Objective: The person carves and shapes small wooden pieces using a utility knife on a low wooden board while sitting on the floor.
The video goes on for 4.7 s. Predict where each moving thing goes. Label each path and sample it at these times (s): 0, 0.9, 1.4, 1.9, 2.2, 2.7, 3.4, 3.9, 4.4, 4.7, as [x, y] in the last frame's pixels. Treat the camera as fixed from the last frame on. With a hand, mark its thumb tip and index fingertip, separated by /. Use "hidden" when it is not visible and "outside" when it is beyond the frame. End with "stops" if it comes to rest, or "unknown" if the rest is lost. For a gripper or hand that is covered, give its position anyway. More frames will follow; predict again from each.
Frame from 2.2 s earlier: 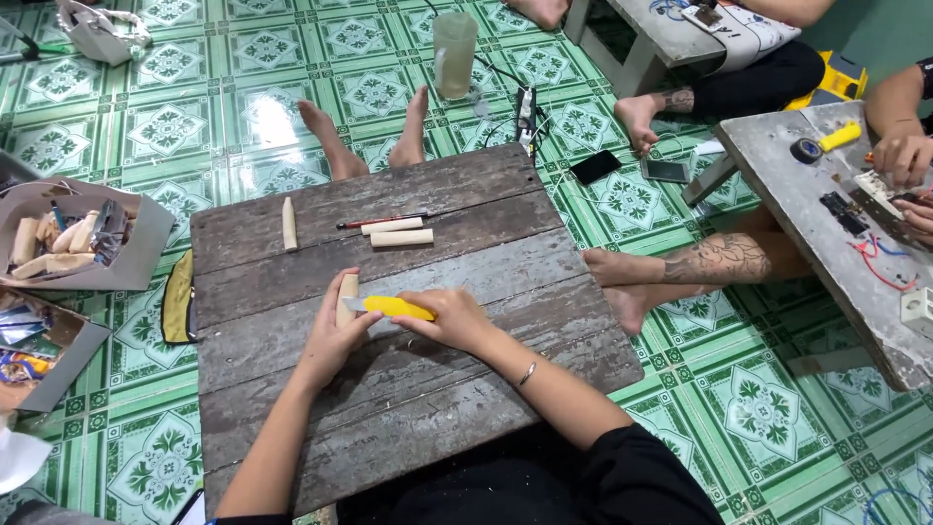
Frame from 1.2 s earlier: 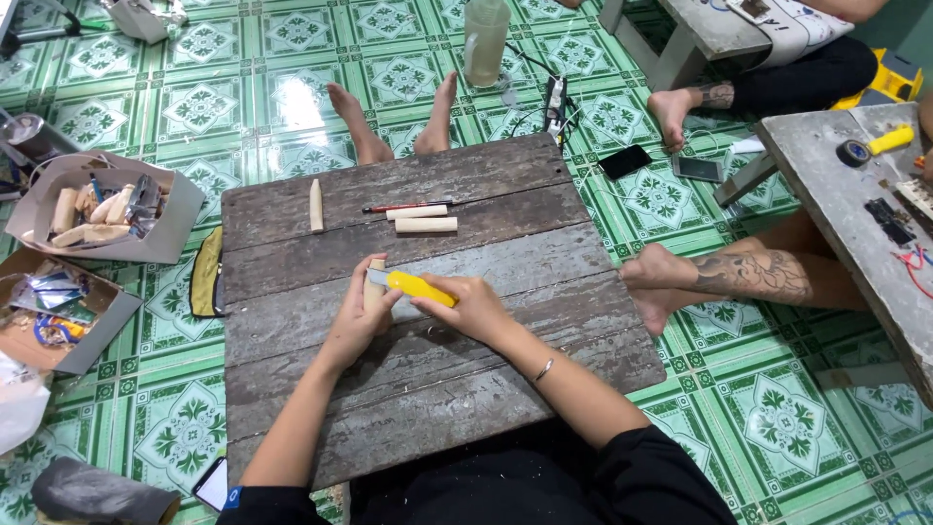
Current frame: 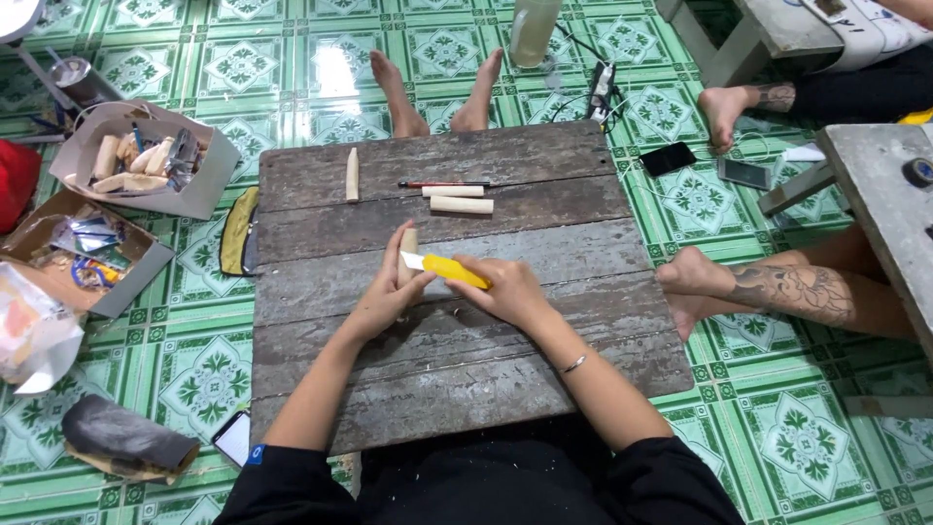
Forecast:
yellow utility knife: [450, 270] [464, 265] [470, 260] [457, 261] [447, 261] [446, 260] [451, 263] [720, 311] [716, 289] [708, 289]

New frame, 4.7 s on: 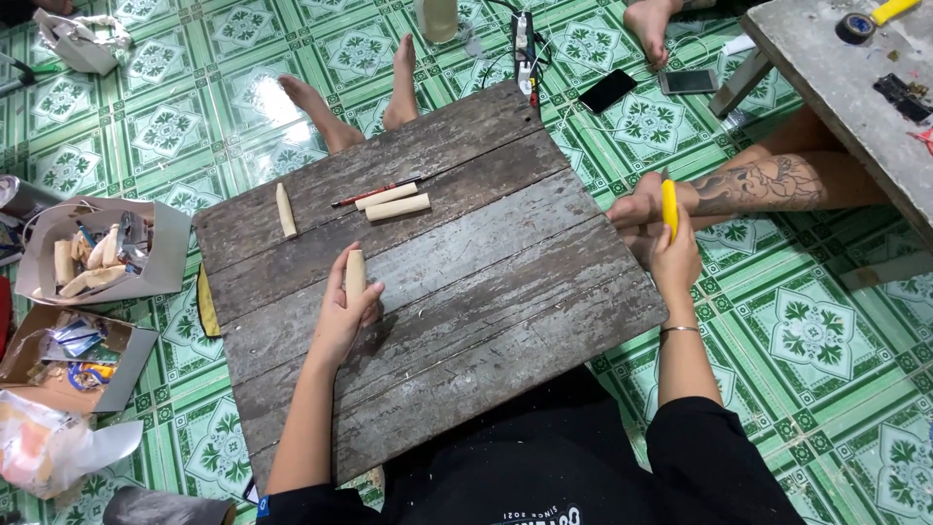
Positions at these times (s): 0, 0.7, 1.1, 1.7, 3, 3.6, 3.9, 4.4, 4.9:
yellow utility knife: [671, 209] [654, 212] [679, 179] [390, 278] [668, 202] [687, 205] [710, 204] [722, 196] [741, 202]
left hand: [379, 284]/[355, 241] [380, 284]/[356, 242] [378, 286]/[353, 242] [379, 291]/[353, 241] [377, 289]/[353, 244] [376, 289]/[355, 245] [374, 289]/[353, 245] [372, 289]/[352, 244] [353, 286]/[351, 244]
right hand: [668, 226]/[679, 203] [646, 234]/[664, 197] [690, 180]/[669, 175] [403, 278]/[422, 267] [661, 229]/[667, 212] [682, 236]/[689, 227] [708, 232]/[715, 224] [723, 222]/[730, 218] [730, 232]/[742, 229]

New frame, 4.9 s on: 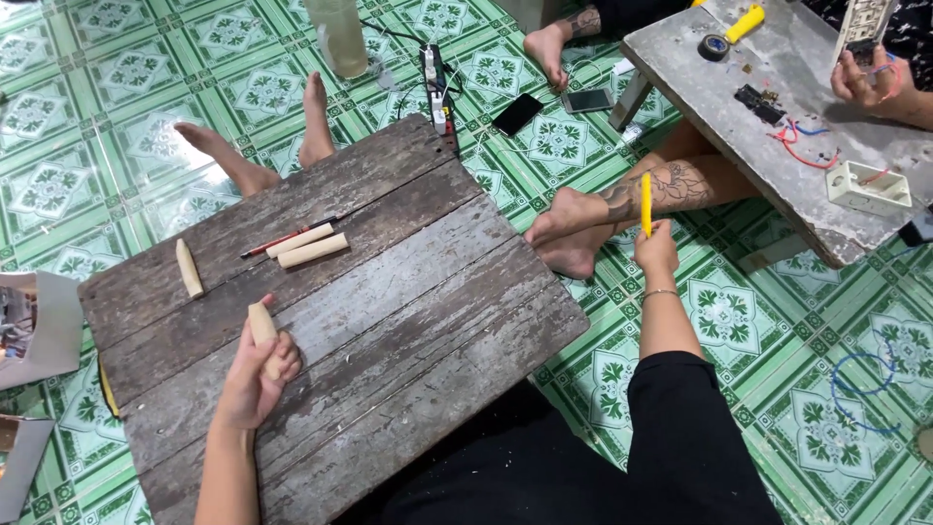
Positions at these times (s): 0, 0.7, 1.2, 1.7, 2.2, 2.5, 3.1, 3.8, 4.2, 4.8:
yellow utility knife: [646, 204] [676, 217] [656, 201] [611, 207] [585, 194] [578, 199] [551, 205] [566, 180] [569, 170] [574, 185]
right hand: [641, 232]/[650, 228] [662, 235]/[675, 240] [641, 228]/[652, 229] [608, 229]/[618, 231] [583, 221]/[593, 219] [586, 211]/[599, 200] [571, 205]/[563, 196] [572, 179]/[578, 165] [585, 174]/[583, 168] [593, 184]/[589, 179]

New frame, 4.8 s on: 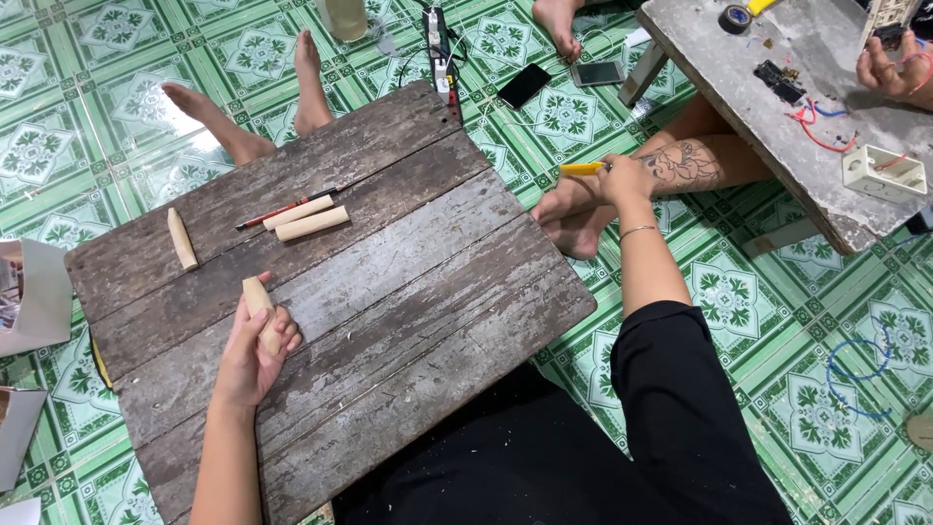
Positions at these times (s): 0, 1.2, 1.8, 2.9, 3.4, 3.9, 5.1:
yellow utility knife: [583, 168] [531, 101] [168, 296] [306, 285] [305, 294] [312, 288] [357, 185]
short tapered wooden piece: [259, 305] [257, 301] [263, 270] [251, 291] [248, 290] [250, 298] [251, 302]
left hand: [263, 310]/[267, 271] [260, 308]/[265, 269] [224, 289]/[271, 260] [291, 304]/[253, 261] [293, 310]/[248, 259] [297, 308]/[261, 263] [280, 297]/[268, 267]
right hand: [603, 168]/[599, 162] [545, 137]/[535, 131] [235, 314]/[238, 336] [323, 295]/[329, 274] [317, 303]/[325, 282] [323, 296]/[331, 276] [366, 202]/[356, 175]

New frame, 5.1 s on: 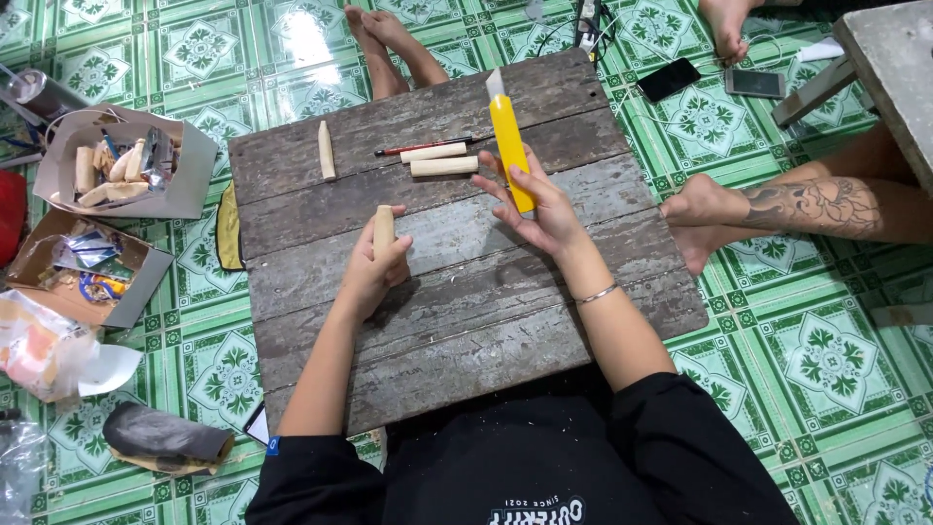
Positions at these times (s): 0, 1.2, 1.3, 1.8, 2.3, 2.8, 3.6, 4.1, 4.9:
yellow utility knife: [510, 149] [508, 161] [505, 161] [481, 155] [461, 203] [725, 318] [761, 182] [439, 175] [394, 244]
short tapered wooden piece: [383, 233] [386, 233] [387, 233] [386, 231] [391, 233] [386, 231] [388, 228] [386, 233] [367, 214]
left hand: [410, 236]/[405, 206] [413, 238]/[408, 205] [414, 238]/[409, 205] [412, 238]/[408, 205] [413, 240]/[411, 206] [404, 238]/[405, 207] [407, 235]/[407, 204] [406, 238]/[402, 209] [400, 233]/[377, 198]
right hand: [514, 168]/[511, 139] [508, 164]/[518, 181] [502, 169]/[511, 180] [506, 181]/[495, 160] [483, 208]/[477, 193] [733, 321]/[724, 331] [721, 221]/[754, 191] [451, 208]/[442, 187] [429, 263]/[417, 266]

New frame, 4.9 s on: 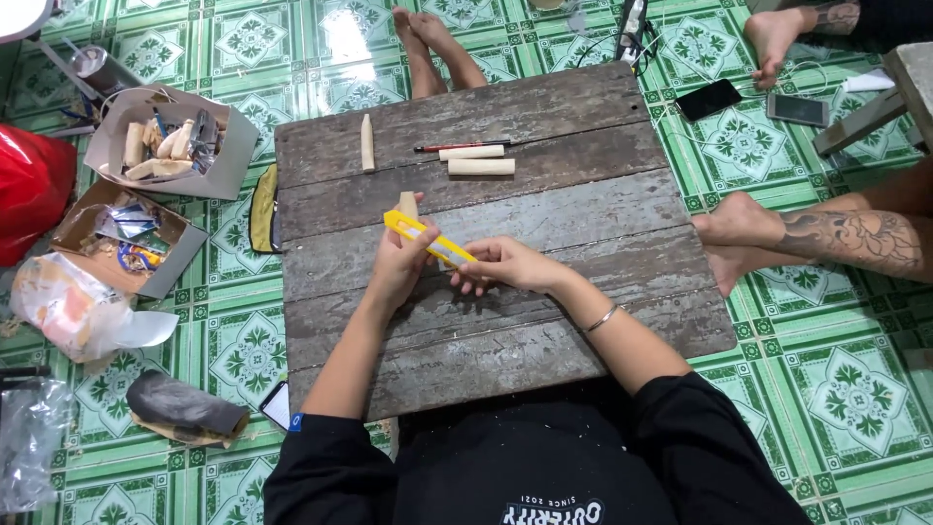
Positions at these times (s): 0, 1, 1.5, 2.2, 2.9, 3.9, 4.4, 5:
yellow utility knife: [432, 242] [467, 201] [485, 198] [491, 209] [524, 183] [520, 201] [520, 197] [525, 204]
short tapered wooden piece: [408, 211] [421, 227] stops
left hand: [438, 232]/[418, 196] [444, 243]/[437, 202] stops
right hand: [464, 263]/[452, 265] [484, 225]/[481, 215] [499, 202]/[506, 212] [501, 200]/[505, 222] [513, 195]/[504, 161] [527, 182]/[504, 200] [520, 188]/[504, 173] [531, 176]/[510, 196]

